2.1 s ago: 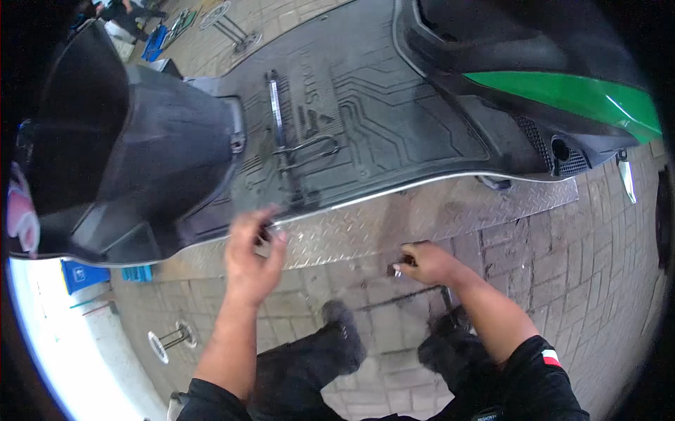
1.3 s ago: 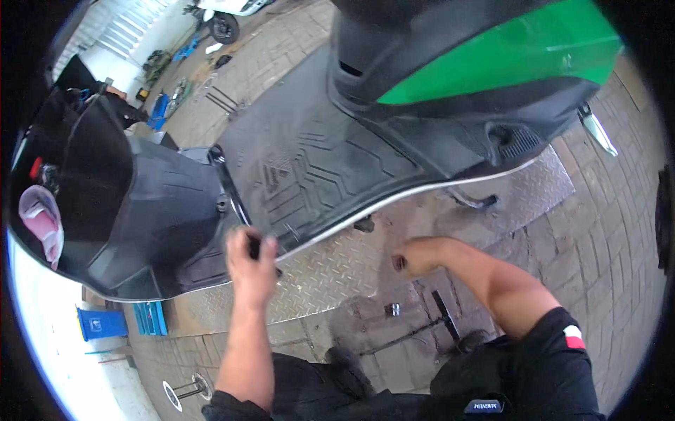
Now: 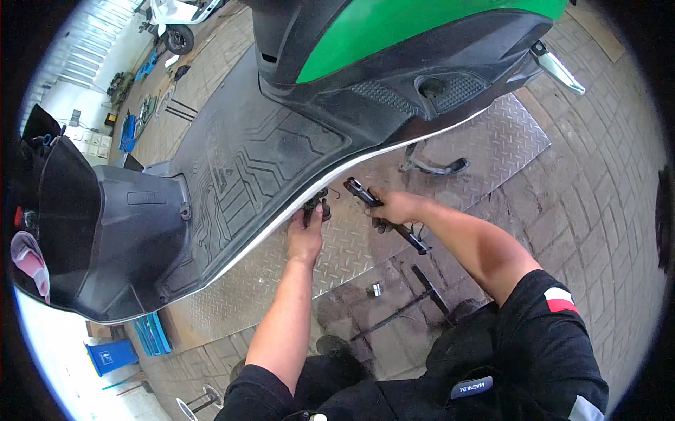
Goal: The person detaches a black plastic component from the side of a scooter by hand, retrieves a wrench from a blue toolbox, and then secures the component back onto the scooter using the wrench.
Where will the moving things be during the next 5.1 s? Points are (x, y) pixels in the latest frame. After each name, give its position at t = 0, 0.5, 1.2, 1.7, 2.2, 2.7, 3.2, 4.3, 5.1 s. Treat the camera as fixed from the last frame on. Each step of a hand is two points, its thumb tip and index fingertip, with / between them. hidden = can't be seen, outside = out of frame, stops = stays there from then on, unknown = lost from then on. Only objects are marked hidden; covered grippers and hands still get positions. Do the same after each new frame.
black metal side kickstand: (388, 216) (373, 220) (350, 204) (341, 196) stops
right hand: (367, 212)/(370, 209) (360, 221)/(364, 212) (351, 209)/(351, 197) (343, 204)/(347, 191) stops

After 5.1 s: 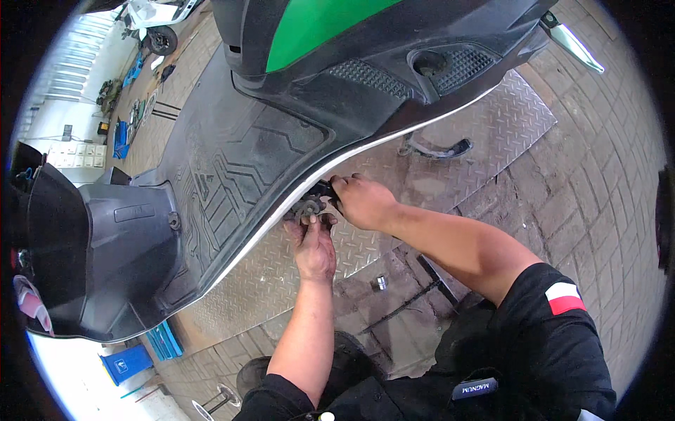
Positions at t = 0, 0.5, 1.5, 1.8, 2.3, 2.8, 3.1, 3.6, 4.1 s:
black metal side kickstand: (333, 196) (333, 200) (337, 199) (338, 197) (348, 203) (345, 197) (346, 199) (351, 196) (350, 194)
left hand: (314, 216)/(297, 198) (304, 209)/(289, 197) (305, 205)/(294, 198) (310, 201)/(298, 196) (318, 201)/(305, 194) (316, 203)/(301, 194) (315, 203)/(301, 195) (322, 200)/(307, 196) (322, 200)/(304, 196)

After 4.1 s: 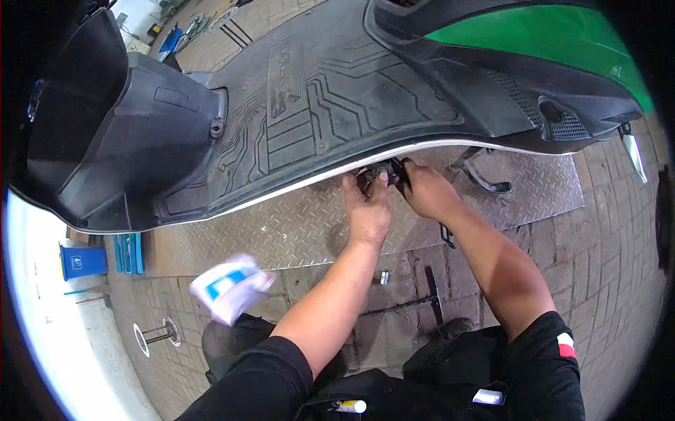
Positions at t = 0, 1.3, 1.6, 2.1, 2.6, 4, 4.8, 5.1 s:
black metal side kickstand: (403, 181) (424, 211) (429, 211) (424, 211) (418, 200) (396, 171) stops
folded white printed paper: (231, 287) (231, 287) (261, 310) (217, 302) hidden hidden hidden hidden
left hand: (383, 173)/(364, 162) (264, 286)/(260, 273) (269, 328)/(268, 307) (244, 299)/(250, 280) unknown
right hand: (400, 181)/(407, 168) (398, 175)/(410, 172) (411, 171)/(418, 172) (397, 182)/(405, 171) (389, 177)/(402, 166) (380, 175)/(396, 168) (374, 170)/(389, 163) (375, 176)/(395, 164)

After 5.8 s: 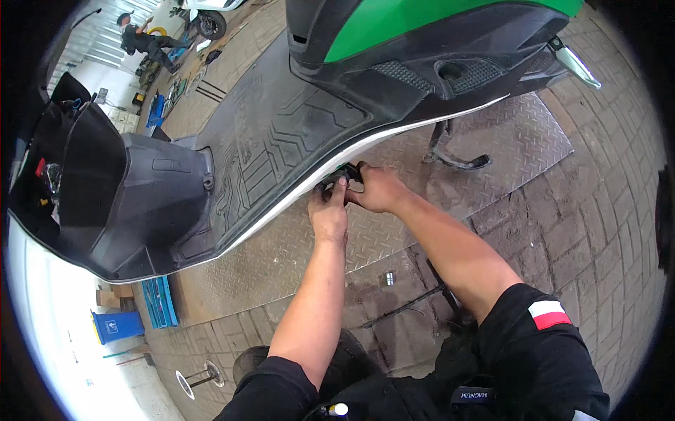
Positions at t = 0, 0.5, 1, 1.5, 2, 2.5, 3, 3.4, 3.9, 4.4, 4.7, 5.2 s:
black metal side kickstand: (359, 175) (361, 174) (365, 180) (367, 173) (377, 181) (374, 186) (362, 185) (356, 184) (356, 185) (354, 183) (352, 178) (355, 178)
left hand: (342, 180)/(334, 173) (345, 182)/(327, 172) (346, 181)/(332, 174) (343, 177)/(333, 172) (344, 179)/(328, 174) (339, 194)/(331, 180) (340, 187)/(327, 172) stops
right hand: (343, 193)/(361, 172) (349, 195)/(365, 170) (349, 196)/(364, 177) (353, 199)/(362, 167) (361, 200)/(369, 177) (361, 208)/(376, 188) (361, 195)/(367, 182) (355, 189)/(361, 177) (350, 194)/(359, 183) (349, 189)/(355, 176) stops

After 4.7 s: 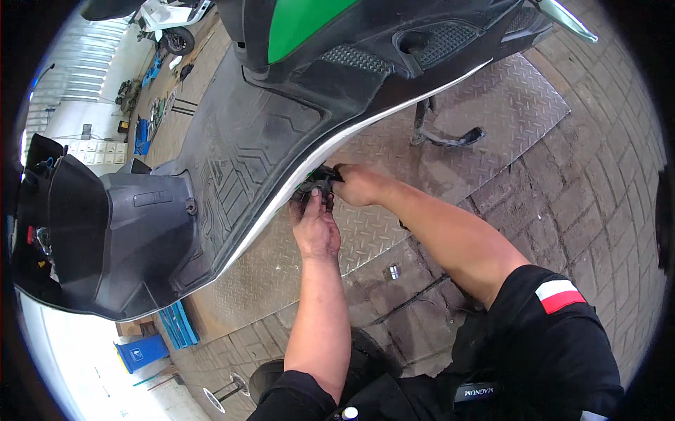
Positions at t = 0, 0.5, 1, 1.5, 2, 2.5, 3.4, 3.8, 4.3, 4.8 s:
black metal side kickstand: (335, 176) (339, 176) (375, 204) (361, 191) (360, 192) (374, 201) (380, 190) (398, 200) (450, 210) (408, 219)
left hand: (316, 191)/(301, 179) (317, 189)/(301, 176) (314, 189)/(303, 179) (315, 190)/(301, 179) (315, 189)/(301, 179) (317, 189)/(303, 180) (316, 189)/(310, 178) (309, 199)/(314, 190) (318, 203)/(320, 190) (315, 207)/(324, 194)
right hand: (334, 184)/(342, 178) (333, 184)/(341, 175) (334, 181)/(339, 168) (332, 181)/(338, 172) (332, 181)/(340, 169) (335, 180)/(339, 164) (350, 180)/(358, 172) (396, 208)/(401, 202) (432, 216)/(433, 209) (322, 189)/(329, 191)

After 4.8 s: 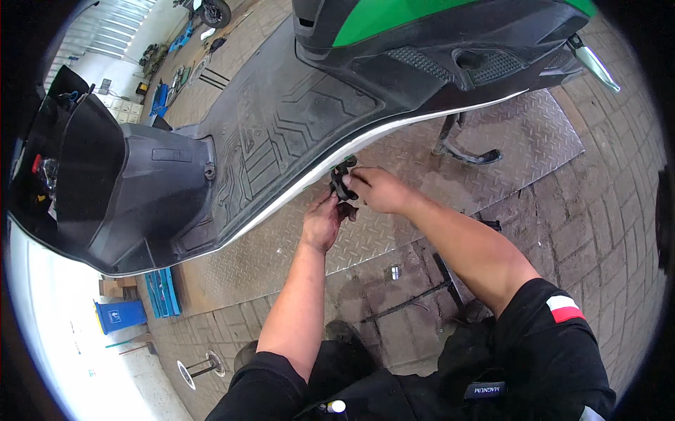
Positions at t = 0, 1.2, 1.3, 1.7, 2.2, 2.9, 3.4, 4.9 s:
left hand: (335, 194)/(346, 183) (337, 194)/(341, 179) (337, 193)/(340, 179) (335, 192)/(341, 184) (334, 191)/(341, 181) (334, 191)/(340, 182) (335, 193)/(341, 180) (279, 369)/(278, 351)
right hand: (346, 177)/(351, 182) (360, 190)/(359, 181) (360, 187)/(359, 178) (360, 182)/(363, 179) (359, 189)/(357, 182) (357, 191)/(358, 183) (363, 181)/(366, 172) (466, 342)/(476, 334)

